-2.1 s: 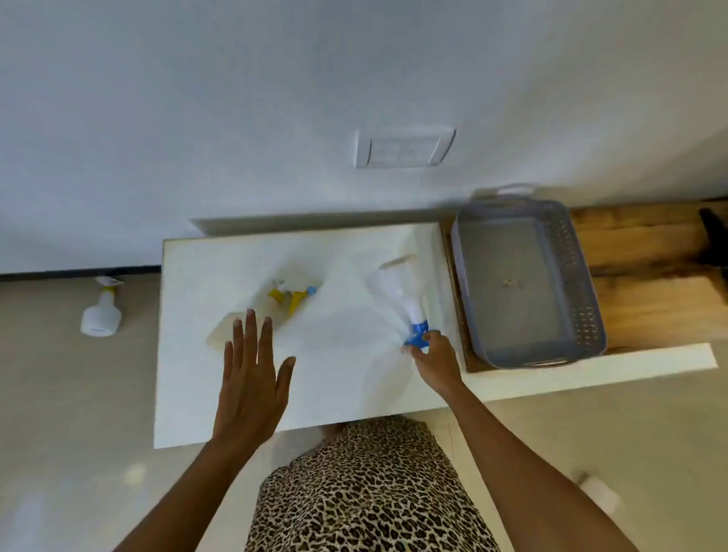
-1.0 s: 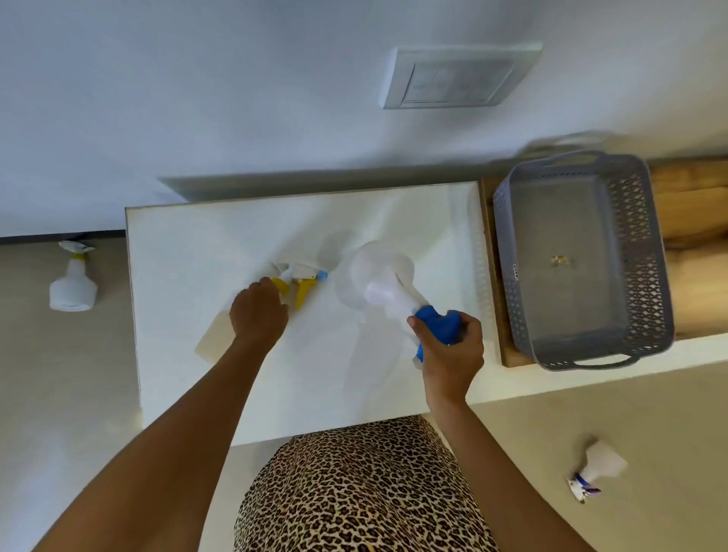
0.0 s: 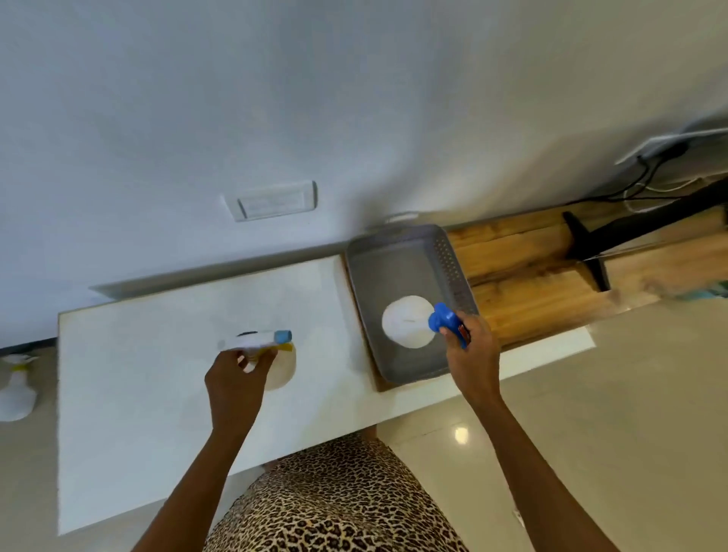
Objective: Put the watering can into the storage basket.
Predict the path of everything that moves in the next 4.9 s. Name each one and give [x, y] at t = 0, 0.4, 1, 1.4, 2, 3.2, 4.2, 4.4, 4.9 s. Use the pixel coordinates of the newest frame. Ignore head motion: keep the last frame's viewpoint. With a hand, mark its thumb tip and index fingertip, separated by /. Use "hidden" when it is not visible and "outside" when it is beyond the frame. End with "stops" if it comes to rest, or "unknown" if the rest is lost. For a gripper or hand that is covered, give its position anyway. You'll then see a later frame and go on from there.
white spray bottle with blue head: [417, 322] [455, 324] [456, 336] stops
spray bottle with yellow trigger and light blue nozzle: [272, 360] [340, 362] [376, 352] [390, 342] [399, 341] stops
white spray bottle with purple collar: [538, 492] [538, 492] [538, 492] [538, 492] [538, 492] [538, 492] [538, 492] [533, 486] [557, 485]
left hand: [274, 352]/[256, 342] [349, 351]/[328, 336] [387, 340]/[366, 322] [408, 341]/[383, 317] [358, 367]/[341, 348] [575, 470]/[574, 452] [559, 480]/[558, 469] [527, 472]/[528, 461] [554, 482]/[556, 471]
right hand: [447, 329]/[454, 312] [478, 322]/[472, 304] [440, 332]/[441, 303] [412, 329]/[401, 308] [423, 334]/[414, 318] outside/[662, 523] [556, 531]/[559, 532] [525, 511]/[532, 519] [549, 500]/[547, 514]

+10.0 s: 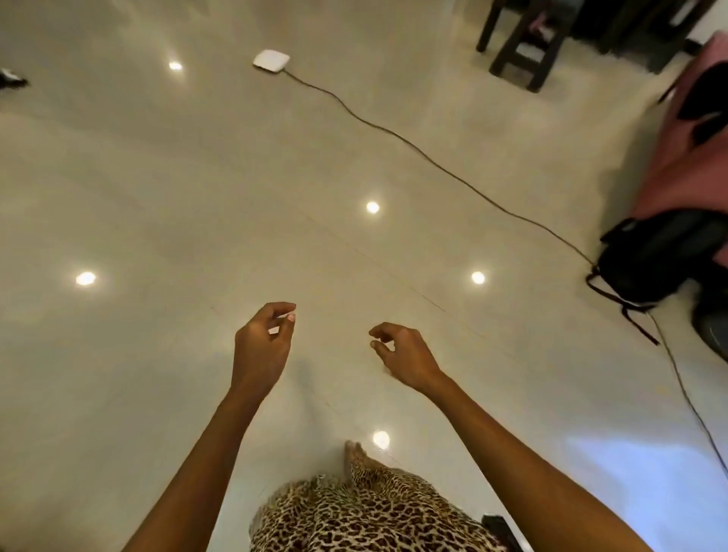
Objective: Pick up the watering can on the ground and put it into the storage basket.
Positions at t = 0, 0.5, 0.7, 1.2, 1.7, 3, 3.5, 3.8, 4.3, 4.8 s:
cream spray bottle with yellow trigger and yellow nozzle: [409, 367] [409, 367] [409, 367] [406, 368] [409, 344] outside hidden hidden outside outside
left hand: [293, 313]/[299, 306] [391, 284]/[396, 282] [398, 307]/[401, 305] [390, 352]/[391, 349] [404, 337]/[405, 332] outside unknown
right hand: [376, 343]/[373, 335] [441, 345]/[439, 345] [441, 363]/[439, 362] [417, 381]/[421, 371] [416, 354]/[423, 354] outside unknown

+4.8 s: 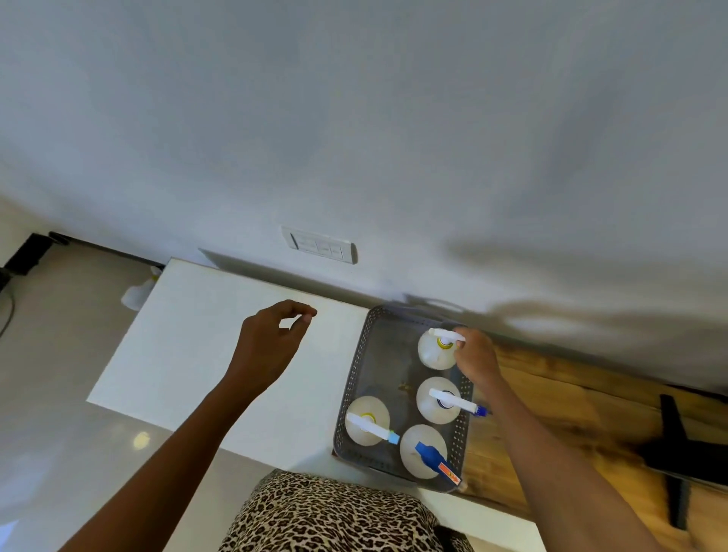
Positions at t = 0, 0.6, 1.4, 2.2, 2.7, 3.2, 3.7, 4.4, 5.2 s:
white spray bottle with white trigger and yellow collar: [139, 294] [139, 294] [139, 294] [139, 294] [139, 294] [139, 294] [137, 292] outside outside
left hand: [306, 312]/[314, 308] [214, 340]/[226, 335] outside outside outside [109, 293]/[108, 289] [133, 296]/[124, 294] outside outside
right hand: [461, 345]/[450, 332] [387, 324]/[401, 298] outside outside [3, 265]/[10, 268] [131, 282]/[135, 288] [136, 284]/[141, 288] outside outside

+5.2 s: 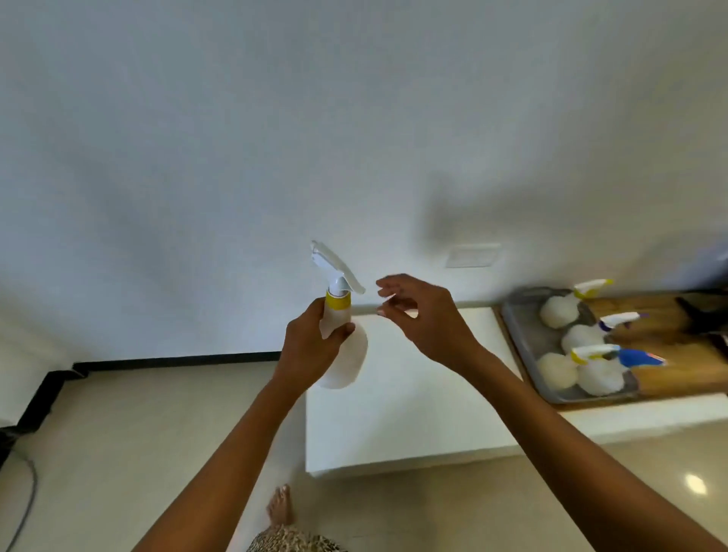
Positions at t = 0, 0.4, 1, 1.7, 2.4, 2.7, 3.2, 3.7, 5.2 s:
white spray bottle with white trigger and yellow collar: [340, 336] [507, 323] [605, 295] [573, 325] [564, 328] stops
left hand: [357, 319]/[346, 302] [529, 319]/[528, 292] [608, 275]/[608, 261] [601, 252]/[593, 245] [596, 258]/[585, 253] [604, 265]/[592, 260] [623, 376]/[602, 362] outside outside
right hand: [386, 309]/[383, 280] [560, 299]/[536, 268] [641, 292]/[637, 282] [599, 311]/[586, 312] [587, 315]/[572, 309] [586, 303]/[572, 296] [563, 372]/[544, 368] outside outside

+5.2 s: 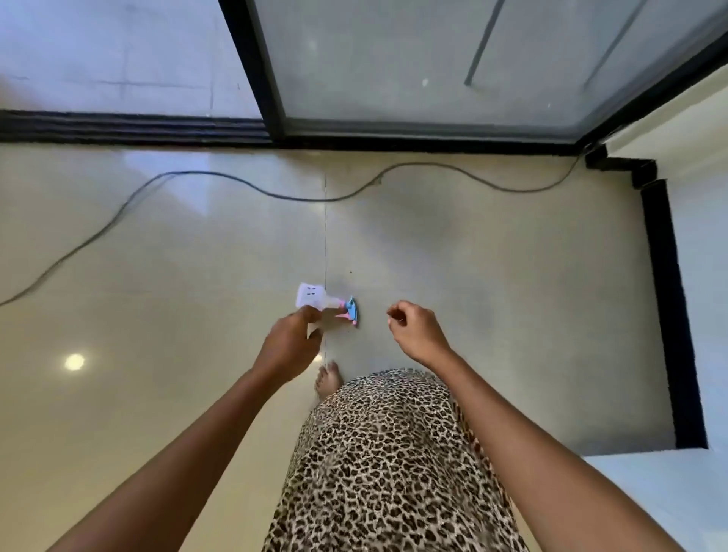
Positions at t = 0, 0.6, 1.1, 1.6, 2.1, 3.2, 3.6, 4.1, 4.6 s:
spray bottle with pink and light blue head: [323, 300] [324, 300] [321, 288] [340, 250] [656, 551] outside outside outside outside
left hand: [319, 325]/[319, 309] [319, 306]/[308, 285] [319, 291]/[297, 270] [336, 271]/[304, 234] outside/[688, 545] unknown
right hand: [388, 319]/[386, 315] [346, 309]/[355, 306] [354, 294]/[356, 291] [403, 246]/[410, 236] outside unknown

